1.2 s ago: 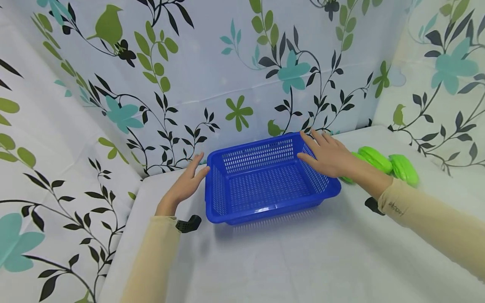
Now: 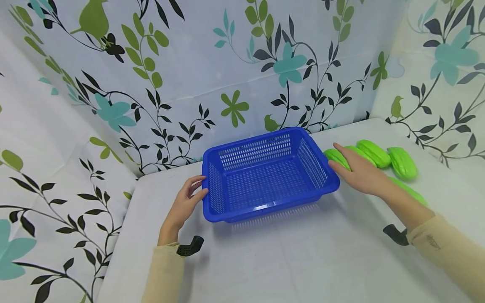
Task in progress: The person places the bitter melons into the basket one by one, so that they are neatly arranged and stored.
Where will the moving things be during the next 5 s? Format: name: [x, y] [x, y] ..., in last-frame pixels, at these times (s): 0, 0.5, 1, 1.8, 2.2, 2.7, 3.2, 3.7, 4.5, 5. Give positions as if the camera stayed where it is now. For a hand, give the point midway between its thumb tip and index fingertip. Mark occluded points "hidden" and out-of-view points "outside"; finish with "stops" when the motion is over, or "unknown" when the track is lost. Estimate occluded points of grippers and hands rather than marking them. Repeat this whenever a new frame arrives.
green bitter melon: [406, 193] [406, 193] [406, 193] [406, 193] [390, 192] [382, 193] [364, 165] [330, 152] [275, 145] [258, 144]
right hand: [327, 152] [341, 157] [356, 160] [378, 180] [379, 186] [369, 190] [357, 161] [328, 148] [271, 140] [253, 139]

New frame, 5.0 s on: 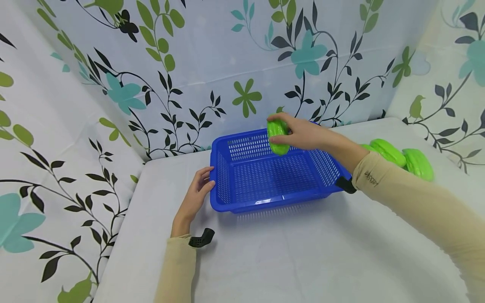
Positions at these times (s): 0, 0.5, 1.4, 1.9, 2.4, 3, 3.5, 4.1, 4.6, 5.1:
green bitter melon: [278, 136] [264, 140] [248, 150] [244, 156] [240, 165] [239, 170] [236, 175] stops
right hand: [266, 131] [251, 136] [234, 147] [230, 153] [227, 162] [224, 170] [224, 172] [224, 171] [224, 170] [224, 164]

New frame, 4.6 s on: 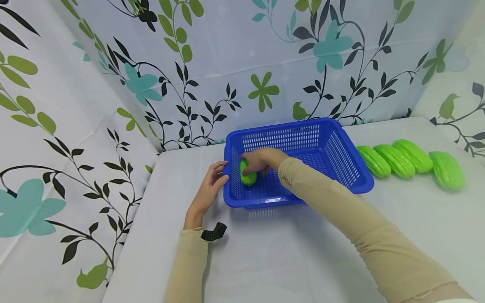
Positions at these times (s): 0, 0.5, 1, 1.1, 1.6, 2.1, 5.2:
right hand: [238, 166] [238, 160] [250, 154] [252, 150] [283, 135] [329, 129] unknown

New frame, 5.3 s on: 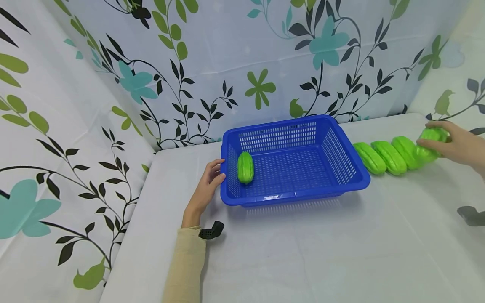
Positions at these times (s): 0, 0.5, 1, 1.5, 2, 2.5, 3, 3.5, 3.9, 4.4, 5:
green bitter melon: [430, 145] [382, 121] [338, 111] [301, 121] [284, 134] [271, 150] [266, 157] [263, 161] [264, 164] [263, 166] [261, 167]
right hand: [420, 130] [371, 109] [325, 102] [289, 114] [270, 127] [257, 146] [252, 153] [250, 158] stops

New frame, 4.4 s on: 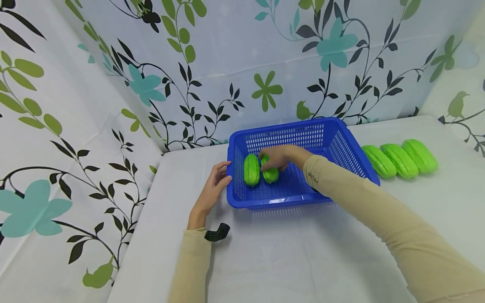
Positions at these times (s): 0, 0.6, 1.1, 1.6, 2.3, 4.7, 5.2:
green bitter melon: [421, 156] [421, 156] [421, 156] [421, 156] [421, 156] hidden [430, 143]
right hand: [256, 164] [255, 163] [255, 160] [261, 143] [313, 125] unknown

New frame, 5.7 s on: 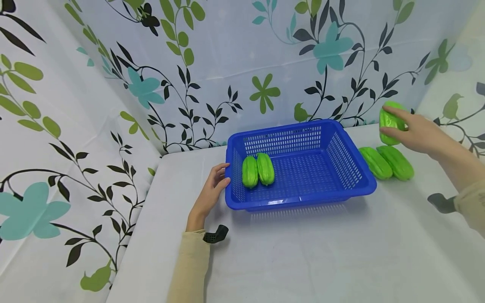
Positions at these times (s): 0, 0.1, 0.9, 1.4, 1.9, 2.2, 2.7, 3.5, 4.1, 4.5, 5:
green bitter melon: [392, 124] [383, 122] [328, 121] [308, 125] [297, 130] [291, 133] [283, 144] [286, 161] [282, 167] stops
right hand: [377, 116] [369, 115] [313, 118] [294, 123] [284, 128] [278, 130] [272, 142] [274, 158] [270, 164] stops

